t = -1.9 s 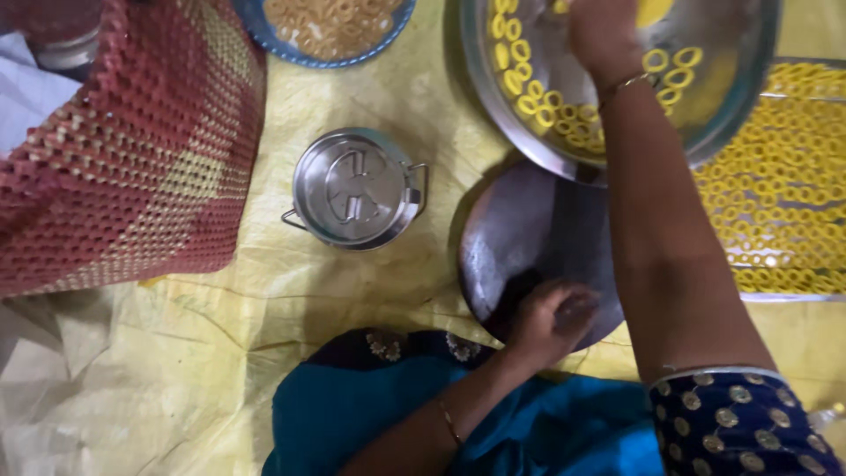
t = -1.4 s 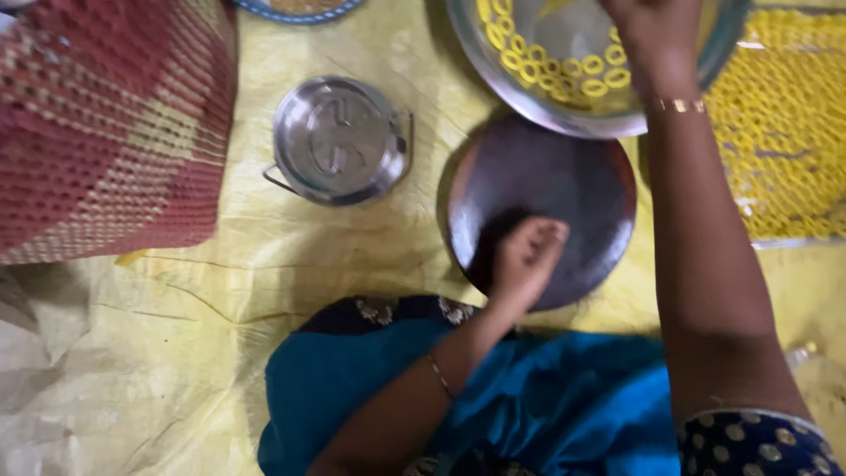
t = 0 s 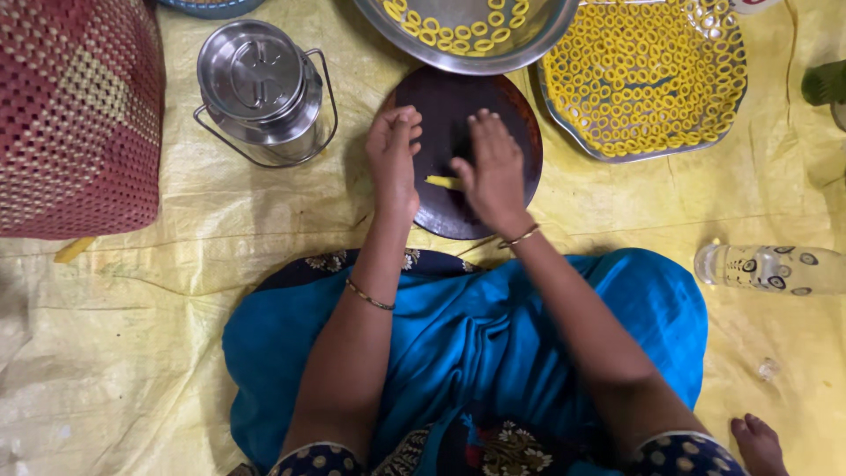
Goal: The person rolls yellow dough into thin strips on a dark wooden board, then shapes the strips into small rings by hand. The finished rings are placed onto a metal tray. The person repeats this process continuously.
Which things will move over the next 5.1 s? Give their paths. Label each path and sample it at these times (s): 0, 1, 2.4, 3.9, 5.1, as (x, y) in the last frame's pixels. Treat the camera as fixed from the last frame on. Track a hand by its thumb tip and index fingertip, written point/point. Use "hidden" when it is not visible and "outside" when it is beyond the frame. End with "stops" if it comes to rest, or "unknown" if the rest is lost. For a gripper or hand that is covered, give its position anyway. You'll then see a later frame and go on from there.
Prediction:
yellow dough strip: (449, 182) (446, 168) (461, 183) (465, 177) (473, 179)
left hand: (405, 112)/(413, 109) (405, 106)/(413, 102) (403, 109)/(399, 94) (426, 109)/(420, 99) (548, 213)/(570, 206)
right hand: (455, 162)/(476, 119) (433, 166)/(462, 113) (491, 97)/(528, 80) (443, 143)/(472, 90) outside

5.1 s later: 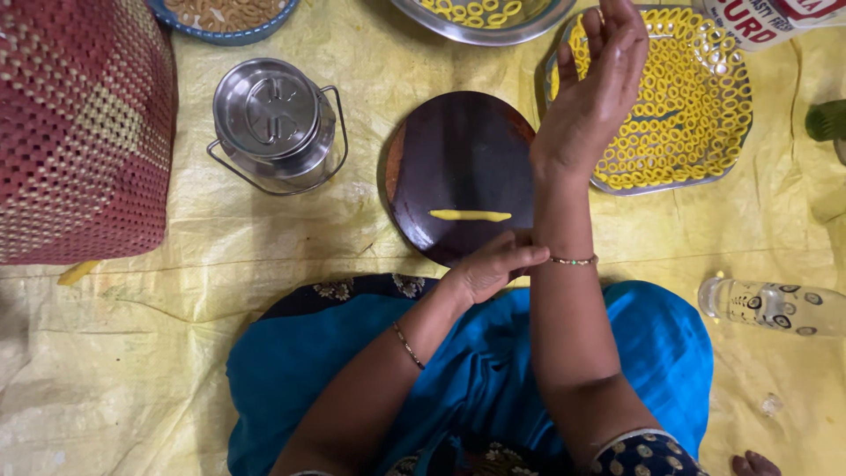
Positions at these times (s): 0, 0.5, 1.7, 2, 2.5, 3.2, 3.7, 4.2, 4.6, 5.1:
yellow dough strip: (471, 214) (471, 214) (470, 169) (466, 218) (469, 170) (465, 199) (465, 197) (465, 181) (463, 187) (469, 192)
left hand: (546, 254)/(569, 245) (553, 268)/(574, 248) (395, 132)/(413, 129) (395, 134)/(412, 131) (391, 135)/(406, 130) (377, 127)/(394, 122) (380, 129)/(396, 125) (374, 130)/(392, 129) (358, 126)/(383, 120) (364, 128)/(390, 123)
right hand: (626, 39)/(621, 5) (661, 6)/outside (422, 111)/(459, 60) (407, 229)/(432, 174) (416, 112)/(447, 63) (401, 179)/(419, 130) (393, 180)/(408, 127) (393, 130)/(417, 81) (388, 160)/(398, 110) (399, 153)/(413, 103)

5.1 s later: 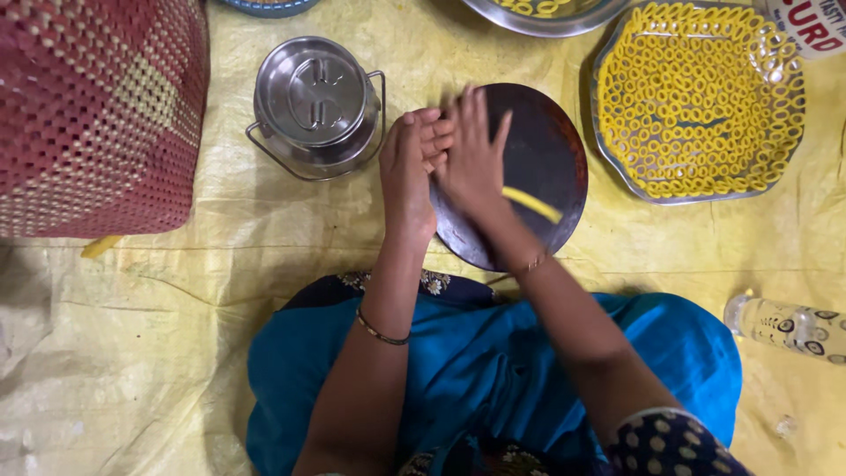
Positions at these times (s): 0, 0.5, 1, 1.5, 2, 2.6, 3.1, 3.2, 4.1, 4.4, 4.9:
yellow dough strip: (508, 193) (507, 173) (505, 195) (510, 180) (501, 207) (504, 202) (508, 194) (511, 176) (501, 220) (507, 187) (531, 169)
left hand: (410, 119)/(436, 115) (413, 121)/(438, 119) (417, 121)/(442, 120) (418, 123)/(443, 120) (417, 124)/(440, 122) (422, 128)/(445, 128) (423, 132)/(447, 132) (424, 132)/(446, 133) (425, 132)/(444, 131) (426, 133)/(442, 131) (516, 199)/(512, 189)
right hand: (436, 146)/(456, 95) (457, 167)/(488, 116) (453, 199)/(487, 150) (459, 167)/(494, 122) (482, 185)/(514, 141) (487, 178)/(521, 132) (489, 164)/(523, 118) (505, 126)/(544, 82) (467, 217)/(472, 205) (502, 191)/(508, 174) (603, 156)/(606, 131)

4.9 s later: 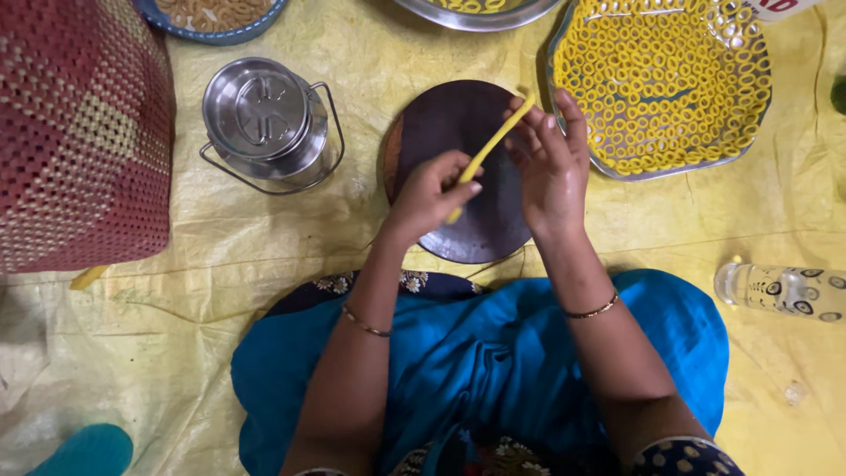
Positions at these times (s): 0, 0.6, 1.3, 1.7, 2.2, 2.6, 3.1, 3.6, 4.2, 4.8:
yellow dough strip: (486, 149) (466, 180) (474, 161) (466, 168) (468, 179) (468, 148) (468, 161) (467, 151) (467, 166) (470, 167)
left hand: (476, 181)/(472, 171) (418, 181)/(421, 164) (428, 169)/(426, 142) (430, 170)/(425, 145) (442, 185)/(428, 149) (436, 189)/(426, 145) (429, 181)/(418, 136) (437, 182)/(424, 144) (432, 168)/(426, 144) (438, 167)/(429, 144)
right hand: (546, 125)/(552, 101) (509, 183)/(504, 162) (522, 144)/(541, 114) (469, 168)/(490, 115) (474, 173)/(506, 127) (489, 113)/(522, 74) (507, 159)/(538, 115) (482, 130)/(509, 84) (500, 158)/(520, 111) (511, 172)/(530, 124)

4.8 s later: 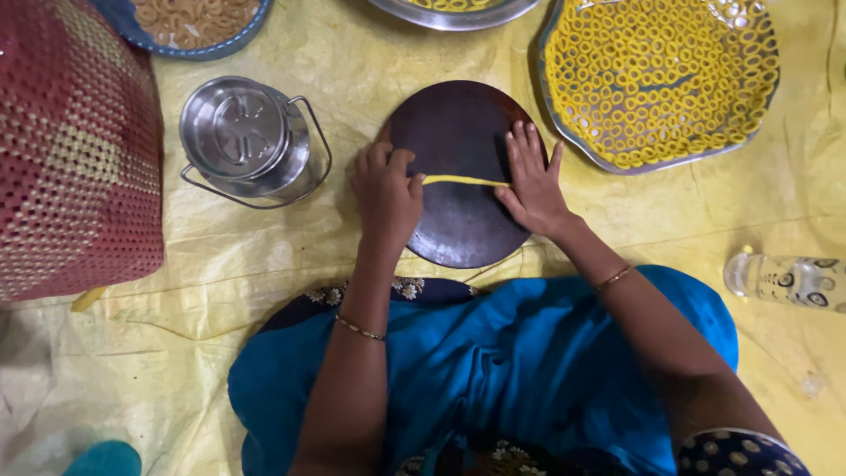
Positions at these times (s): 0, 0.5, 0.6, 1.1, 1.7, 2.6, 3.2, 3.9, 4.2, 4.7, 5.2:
left hand: (422, 180)/(411, 158) (423, 180)/(410, 161) (423, 180)/(410, 160) (425, 179)/(412, 160) (426, 180)/(413, 161) (425, 175)/(411, 158) (426, 176)/(412, 158) (429, 176)/(422, 159) (426, 171)/(417, 157) (427, 169)/(411, 147) (426, 171)/(405, 141)
right hand: (500, 180)/(518, 131) (500, 177)/(519, 128) (501, 157)/(521, 110) (497, 174)/(512, 125) (489, 161)/(504, 113) (474, 174)/(488, 125) (474, 161)/(483, 111) (495, 194)/(526, 149) (443, 238)/(474, 185) (452, 240)/(477, 184) (464, 215)/(495, 164)

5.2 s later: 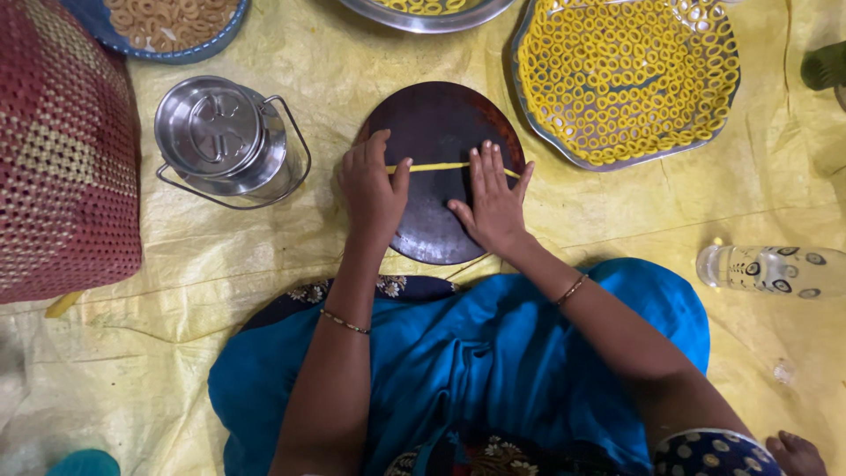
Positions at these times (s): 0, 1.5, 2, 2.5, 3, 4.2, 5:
left hand: (408, 161)/(386, 132) (409, 163)/(388, 133) (410, 162)/(382, 129) (418, 169)/(396, 140) (464, 199)/(444, 162) (502, 210)/(482, 160) (500, 200)/(488, 154)
right hand: (449, 205)/(476, 153) (474, 203)/(498, 152) (486, 225)/(505, 175) (495, 247)/(517, 196) (499, 203)/(533, 160) (521, 183)/(557, 149) (516, 183)/(545, 147)

